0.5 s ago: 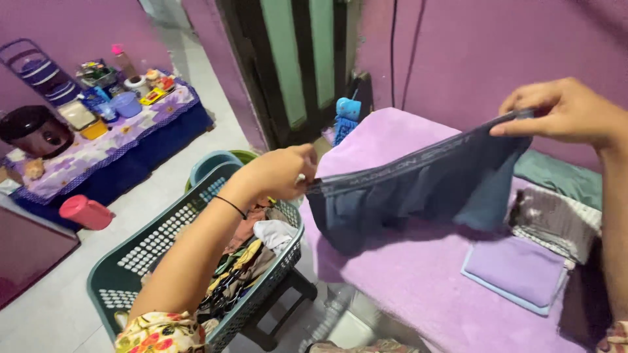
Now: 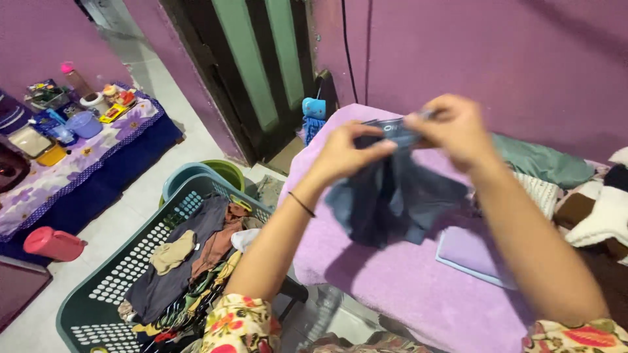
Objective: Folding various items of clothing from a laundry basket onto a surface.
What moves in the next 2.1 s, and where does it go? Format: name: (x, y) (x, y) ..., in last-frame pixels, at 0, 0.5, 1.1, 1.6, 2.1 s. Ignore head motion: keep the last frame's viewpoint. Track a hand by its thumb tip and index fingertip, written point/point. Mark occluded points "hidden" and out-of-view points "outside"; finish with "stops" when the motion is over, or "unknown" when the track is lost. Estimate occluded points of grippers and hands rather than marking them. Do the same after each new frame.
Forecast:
blue-gray boxer briefs: (392, 188) (384, 128) (387, 203) (386, 189) (390, 180)
left hand: (377, 144)/(376, 134) (375, 86)/(382, 68) (348, 239)/(356, 235) (366, 236)/(364, 205) (360, 169)/(346, 170)
right hand: (417, 117)/(424, 110) (429, 121)/(431, 106) (420, 241)/(413, 227) (406, 240)/(406, 206) (415, 161)/(431, 159)

